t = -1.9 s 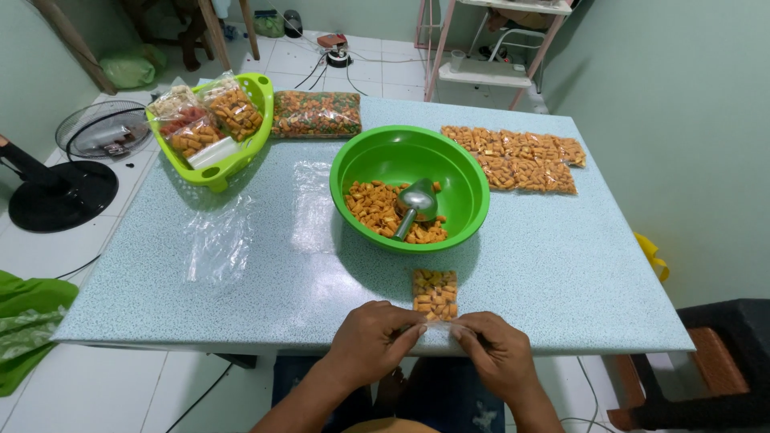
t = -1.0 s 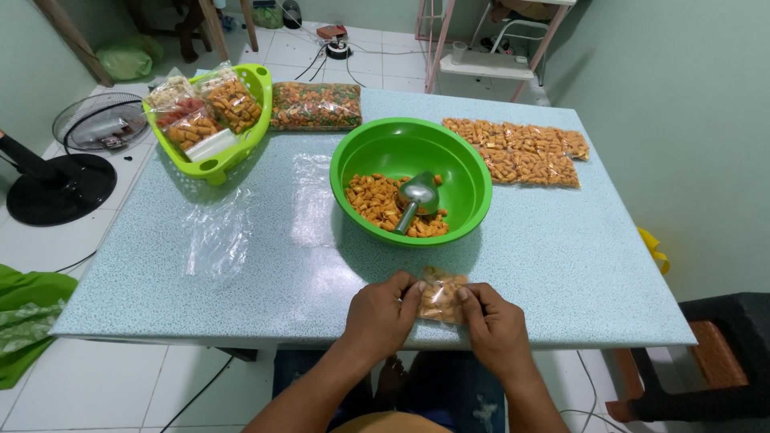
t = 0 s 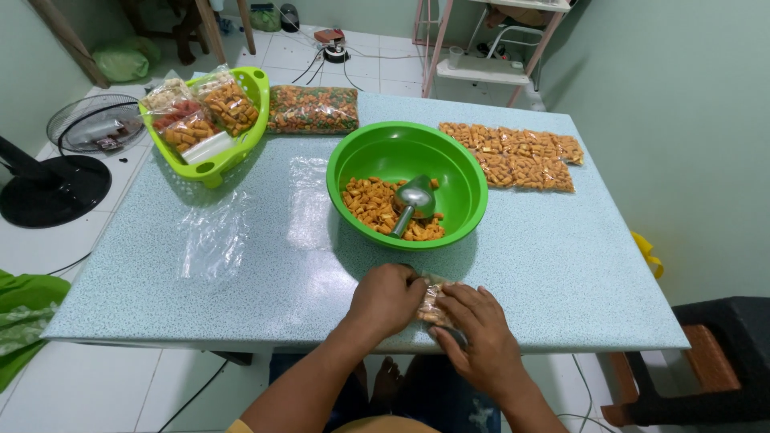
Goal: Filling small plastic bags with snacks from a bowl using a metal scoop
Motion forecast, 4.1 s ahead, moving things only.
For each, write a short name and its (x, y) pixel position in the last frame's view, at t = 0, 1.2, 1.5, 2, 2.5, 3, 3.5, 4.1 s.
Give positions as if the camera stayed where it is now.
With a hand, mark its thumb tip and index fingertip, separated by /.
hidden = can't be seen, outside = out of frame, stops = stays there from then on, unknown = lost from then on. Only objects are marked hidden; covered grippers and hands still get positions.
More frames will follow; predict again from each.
small clear bag of orange snacks: (434, 302) (435, 305) (434, 305) (438, 306) (441, 303) (450, 306) (450, 301) (456, 289)
left hand: (423, 281)/(414, 299) (331, 358)/(327, 352) (337, 340)/(338, 316) (424, 320)/(433, 309) (428, 313)/(441, 302) (440, 310)/(446, 288) (450, 300)/(457, 287) (458, 286)/(460, 277)
right hand: (433, 331)/(437, 300) (430, 337)/(439, 298) (424, 345)/(438, 294) (427, 340)/(438, 292) (432, 331)/(448, 286) (450, 320)/(456, 301) (461, 297)/(459, 286) (473, 268)/(467, 280)

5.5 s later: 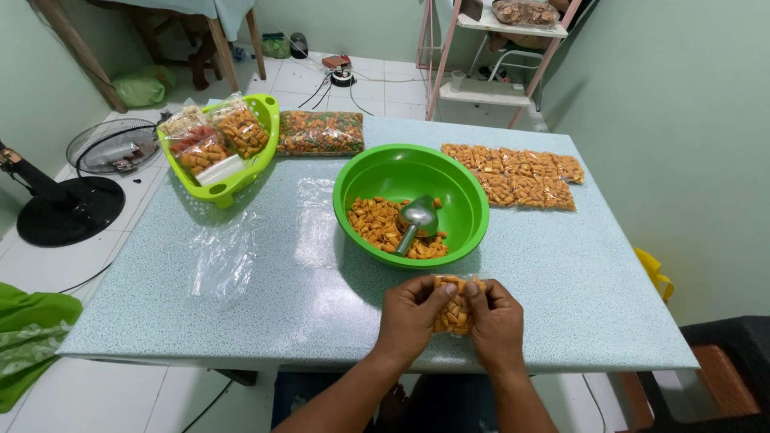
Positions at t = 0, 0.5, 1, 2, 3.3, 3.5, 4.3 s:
small clear bag of orange snacks: (455, 306) (459, 304) (460, 302) (467, 301) (480, 301) (478, 306) (468, 295)
left hand: (453, 288)/(458, 285) (463, 306)/(464, 298) (467, 319)/(468, 300) (468, 297)/(467, 287) (481, 311)/(481, 292) (478, 312)/(479, 292) (473, 302)/(469, 287)
right hand: (469, 286)/(462, 295) (474, 285)/(467, 294) (475, 285)/(466, 298) (468, 297)/(487, 270) (484, 292)/(480, 277) (476, 294)/(479, 290) (468, 319)/(472, 288)

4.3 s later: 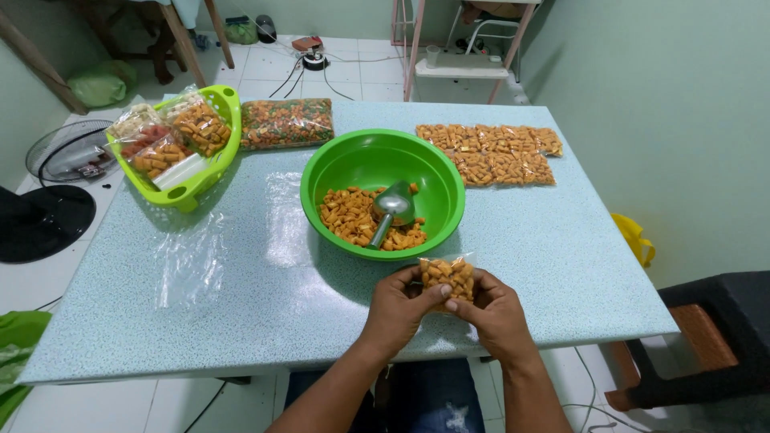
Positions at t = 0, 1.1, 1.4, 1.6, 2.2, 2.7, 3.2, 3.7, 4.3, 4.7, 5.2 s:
small clear bag of orange snacks: (446, 283) (457, 291) (451, 292) (450, 292) (468, 279) (554, 191) (560, 153) (556, 159) (555, 161) (547, 161) (544, 157)
left hand: (450, 291)/(446, 275) (463, 290)/(458, 287) (463, 297)/(455, 285) (463, 297)/(454, 285) (474, 287)/(470, 269) (497, 286)/(495, 276) (500, 276)/(496, 279) (496, 277)/(492, 280) (496, 281)/(492, 281) stops
right hand: (448, 307)/(451, 275) (469, 274)/(467, 274) (466, 279)/(474, 259) (467, 277)/(469, 262) (482, 258)/(474, 267) (567, 162)/(562, 185) (569, 130)/(573, 154) (568, 137)/(570, 163) (568, 134)/(573, 156) (561, 138)/(570, 148) (549, 135)/(575, 139)

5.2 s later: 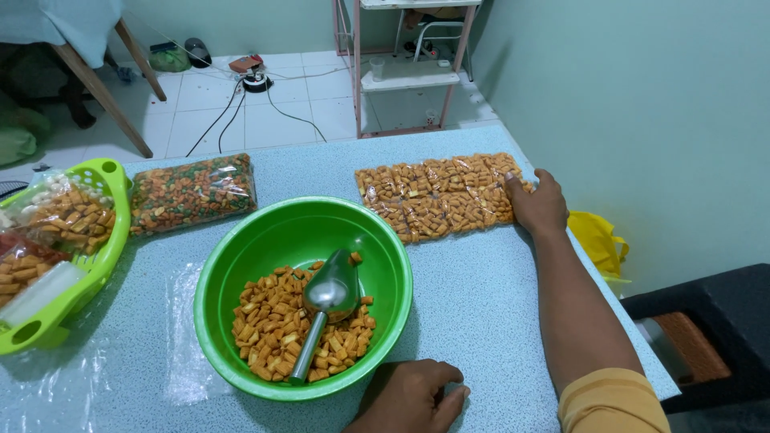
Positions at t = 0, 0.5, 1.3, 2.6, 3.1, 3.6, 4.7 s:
small clear bag of orange snacks: (507, 201) (504, 201) (517, 203) (529, 215) stops
left hand: (465, 393)/(463, 387) (465, 394)/(462, 388) (468, 398)/(465, 393) (467, 429)/(466, 413) outside/(458, 420) outside (148, 430)/(154, 419)
right hand: (509, 175)/(538, 172) (500, 180)/(536, 172) (523, 174)/(544, 170) (574, 177)/(586, 177) (552, 233)/(569, 221) (490, 350)/(505, 320) (494, 354)/(510, 327)

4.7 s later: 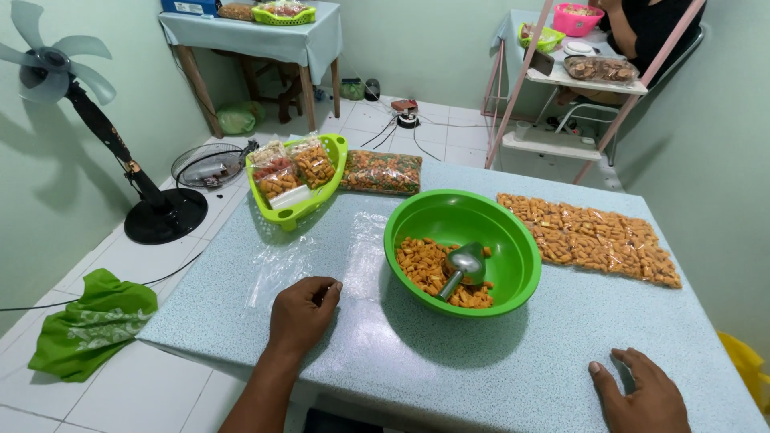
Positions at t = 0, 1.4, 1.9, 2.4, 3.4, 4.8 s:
right hand: (594, 364)/(615, 354) (596, 363)/(613, 356) (598, 364)/(612, 357) (604, 362)/(615, 358) (617, 358)/(625, 353) (614, 357)/(627, 358)

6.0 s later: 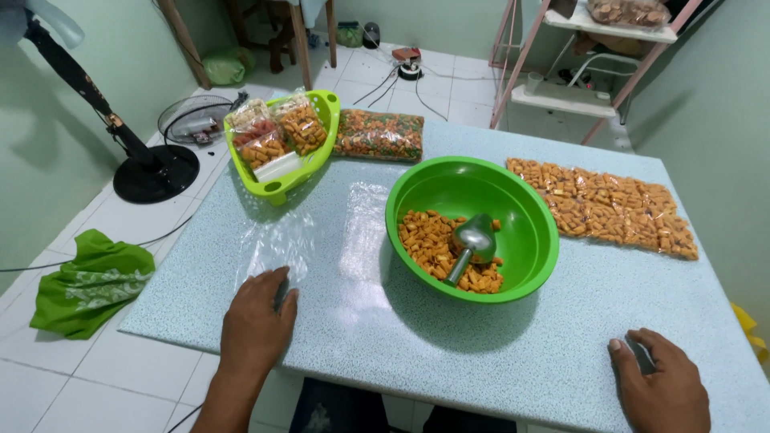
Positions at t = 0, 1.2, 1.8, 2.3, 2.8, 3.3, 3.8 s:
empty clear plastic bag: (277, 255) (305, 270) (340, 312) (441, 353) (464, 355) (458, 357) (454, 354)
left hand: (293, 300)/(285, 272) (303, 287)/(305, 266) (323, 299)/(327, 274) (418, 346)/(424, 328) (428, 354)/(419, 323) (414, 323)/(413, 323) (406, 320)/(407, 325)
right hand: (615, 345)/(632, 341) (620, 346)/(633, 342) (615, 353)/(615, 342) (497, 345)/(485, 341) (520, 337)/(512, 342) (524, 342)/(512, 342) (521, 336)/(509, 335)

